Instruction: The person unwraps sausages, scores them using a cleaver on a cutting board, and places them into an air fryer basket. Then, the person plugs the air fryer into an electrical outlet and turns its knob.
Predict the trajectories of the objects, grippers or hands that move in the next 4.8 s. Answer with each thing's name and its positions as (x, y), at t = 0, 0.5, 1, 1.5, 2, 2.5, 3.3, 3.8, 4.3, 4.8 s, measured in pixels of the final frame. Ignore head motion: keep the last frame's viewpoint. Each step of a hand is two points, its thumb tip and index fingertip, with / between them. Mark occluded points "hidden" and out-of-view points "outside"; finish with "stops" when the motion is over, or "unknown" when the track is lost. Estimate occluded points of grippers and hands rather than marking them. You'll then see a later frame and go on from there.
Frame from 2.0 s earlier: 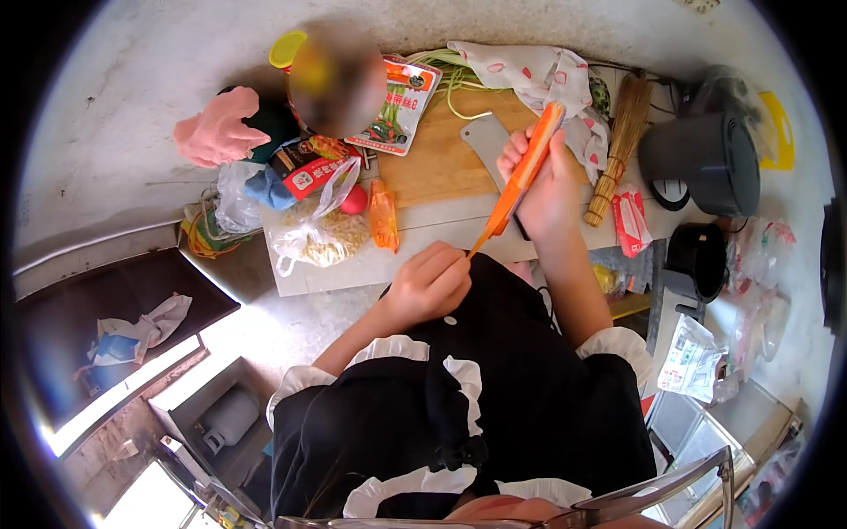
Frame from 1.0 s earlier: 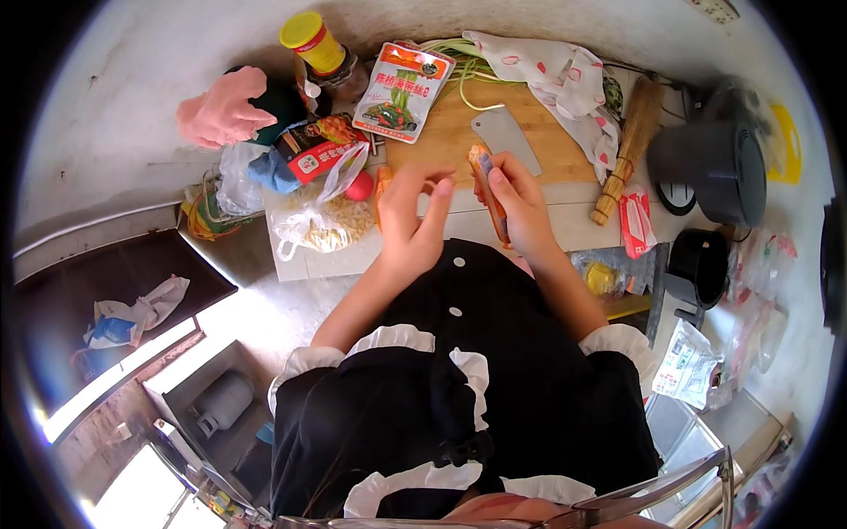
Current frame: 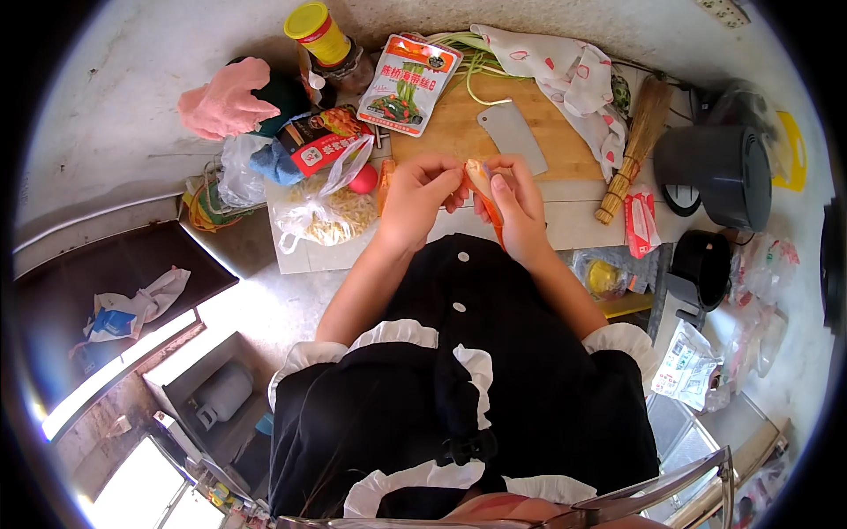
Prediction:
pale pink sausage: (488, 201) (496, 211) (476, 195) (472, 168) (467, 141) (469, 152) (475, 147) (473, 144) (461, 138) (459, 134)
orange plastic sausage wrapper: (491, 208) (500, 223) (485, 206) (485, 195) (473, 167) (476, 173) (473, 165) (473, 175) (472, 167) (473, 167)
left hand: (458, 171)/(467, 177) (460, 177)/(466, 182) (439, 177)/(448, 179) (471, 196)/(472, 203) (457, 167)/(458, 151) (458, 183)/(458, 179) (476, 178)/(471, 167) (469, 170)/(471, 168) (466, 175)/(466, 172) (465, 178)/(467, 175)
right hand: (487, 181)/(483, 171) (483, 185)/(481, 184) (488, 216)/(482, 222) (494, 192)/(483, 199) (467, 182)/(464, 178) (481, 191)/(475, 209) (475, 162)/(471, 167) (475, 175)/(481, 180) (476, 164)/(479, 168) (475, 162)/(480, 167)

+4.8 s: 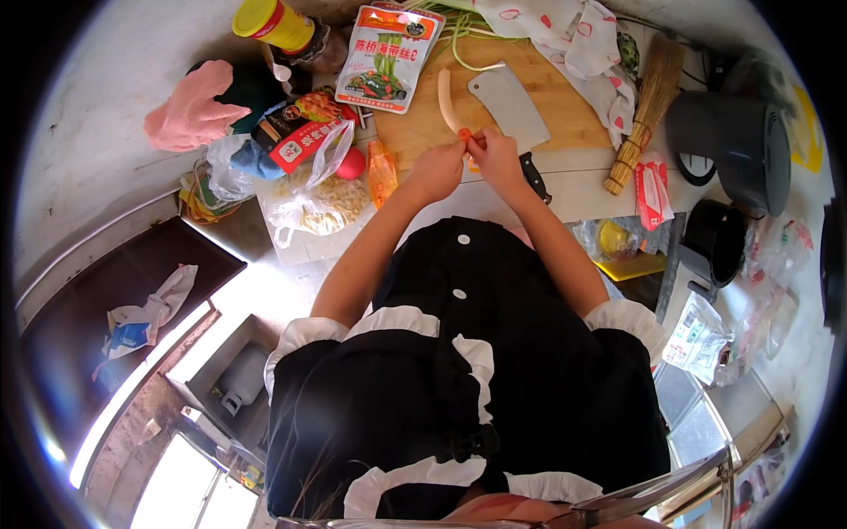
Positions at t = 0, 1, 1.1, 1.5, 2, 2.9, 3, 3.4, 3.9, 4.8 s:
orange plastic sausage wrapper: (467, 140) (469, 148) (469, 154) (422, 153) (385, 175) (378, 210) stops
steel cleaver with black handle: (510, 107) (510, 107) (510, 107) (510, 107) (513, 111) (491, 127) (476, 123) (463, 116) stops
left hand: (458, 157)/(460, 153) (461, 164)/(467, 161) (456, 163)/(463, 162) (413, 173)/(418, 159) (372, 172)/(351, 149) (467, 122)/(453, 110) (469, 131)/(460, 124) (468, 136)/(458, 128) (469, 138)/(458, 134) (467, 138)/(457, 136)
right hand: (468, 138)/(474, 142) (471, 138)/(469, 141) (474, 136)/(466, 140) (484, 133)/(494, 132) (524, 175)/(540, 165) (530, 176)/(546, 177) (519, 169)/(536, 168) (504, 158)/(523, 157) stops

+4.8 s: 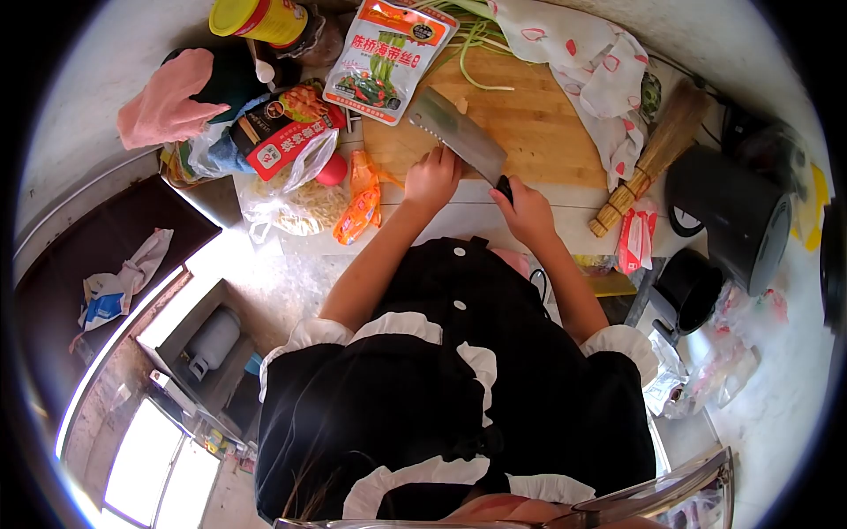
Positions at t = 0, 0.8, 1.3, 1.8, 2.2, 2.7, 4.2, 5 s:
steel cleaver with black handle: (458, 134) (454, 146) (456, 141) (457, 146) (453, 156) (452, 153) (446, 167) (448, 158)
left hand: (458, 162)/(448, 158) (457, 171)/(449, 161) (457, 166)/(448, 158) (460, 172)/(449, 165) (455, 176)/(449, 169) (456, 178)/(446, 171) (453, 190)/(449, 182) (451, 191)/(446, 184)
right hand: (490, 193)/(511, 193) (488, 206)/(509, 204) (489, 198)/(509, 198) (488, 207)/(509, 203) (486, 217)/(506, 212) (486, 212)/(507, 206) (480, 226)/(502, 220) (481, 215)/(502, 210)

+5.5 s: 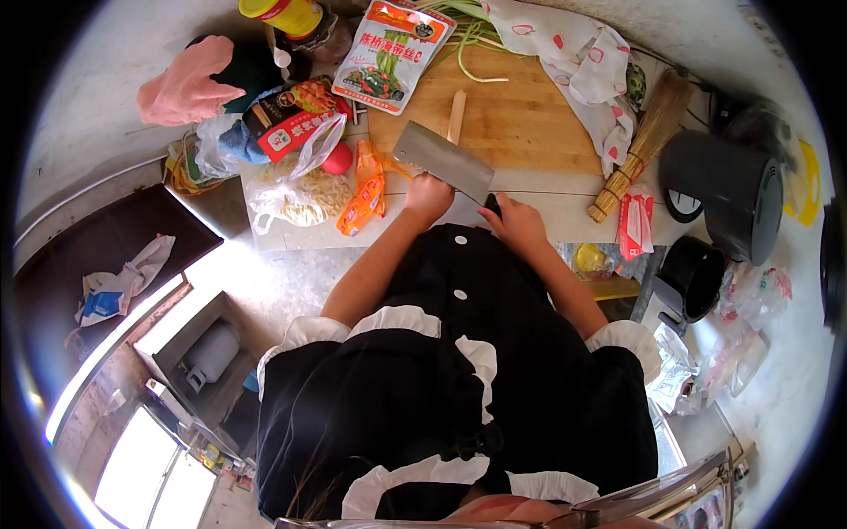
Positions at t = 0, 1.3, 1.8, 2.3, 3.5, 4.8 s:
steel cleaver with black handle: (445, 160) (445, 157) (440, 166) (440, 160) (437, 175) (467, 160)
right hand: (481, 212)/(501, 204) (481, 208)/(501, 201) (476, 216)/(496, 204) (477, 208)/(497, 199) (474, 224)/(494, 217) (499, 219)/(511, 223)

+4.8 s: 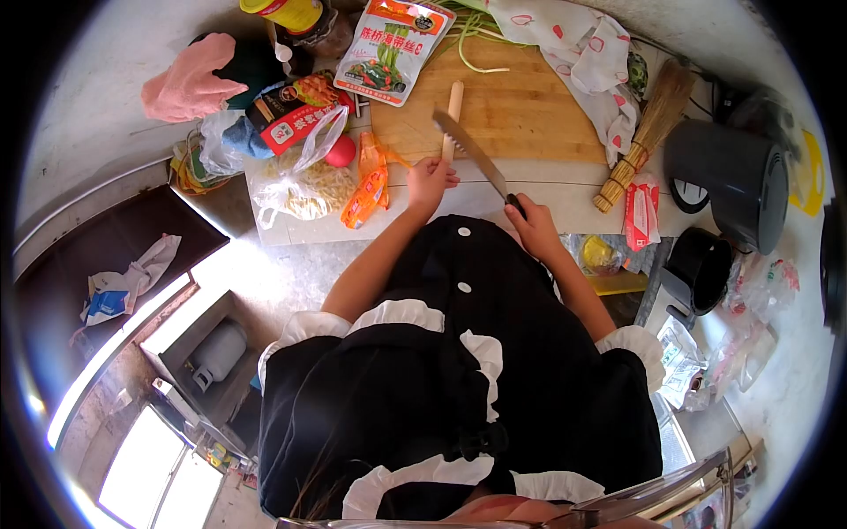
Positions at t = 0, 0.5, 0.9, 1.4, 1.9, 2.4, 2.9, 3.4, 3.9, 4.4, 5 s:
steel cleaver with black handle: (470, 149) (486, 124) (444, 110) (445, 106) (441, 116) (439, 117) (441, 114) (435, 130) (438, 123) (438, 125) (433, 134)
left hand: (448, 163)/(450, 165) (446, 147)/(446, 122) (443, 145)/(444, 133) (444, 144)/(446, 127) (444, 144)/(444, 133) (444, 143)/(444, 132) (443, 143)/(443, 133) (444, 151)/(445, 139) (446, 148)/(443, 132) (446, 148)/(445, 132) (441, 157)/(439, 142)
right hand: (503, 207)/(515, 212) (519, 182)/(531, 189) (487, 155)/(505, 151) (488, 147)/(507, 138) (487, 159)/(507, 153) (485, 159)/(504, 153) (486, 157)/(503, 149) (482, 173)/(495, 161) (481, 165)/(497, 156) (481, 169)/(499, 162) (476, 178)/(495, 170)

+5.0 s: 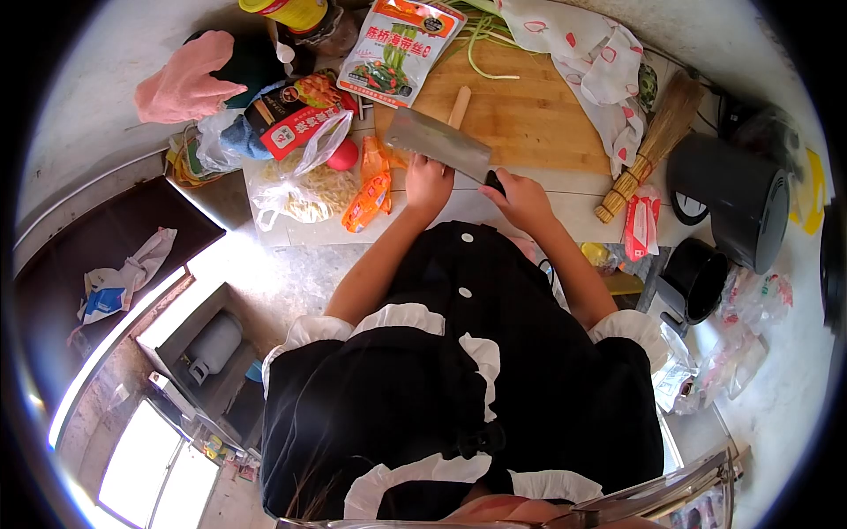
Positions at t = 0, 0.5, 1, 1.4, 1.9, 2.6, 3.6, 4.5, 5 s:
steel cleaver with black handle: (439, 143) (439, 142) (436, 150) (435, 152) (433, 161) (428, 176) (428, 181) (532, 154) (489, 158)
left hand: (446, 165)/(445, 150) (446, 165)/(444, 148) (444, 169)/(437, 152) (442, 173)/(438, 158) (441, 178)/(440, 164) (435, 182)/(433, 176) (433, 179)/(433, 173) (458, 157)/(444, 142) (453, 170)/(438, 158)
right hand: (481, 190)/(500, 181) (481, 190)/(499, 180) (479, 199)/(498, 192) (476, 200)/(495, 191) (477, 206)/(495, 197) (468, 222)/(491, 212) (474, 229)/(493, 220) (541, 215)/(550, 223) (513, 219)/(529, 220)

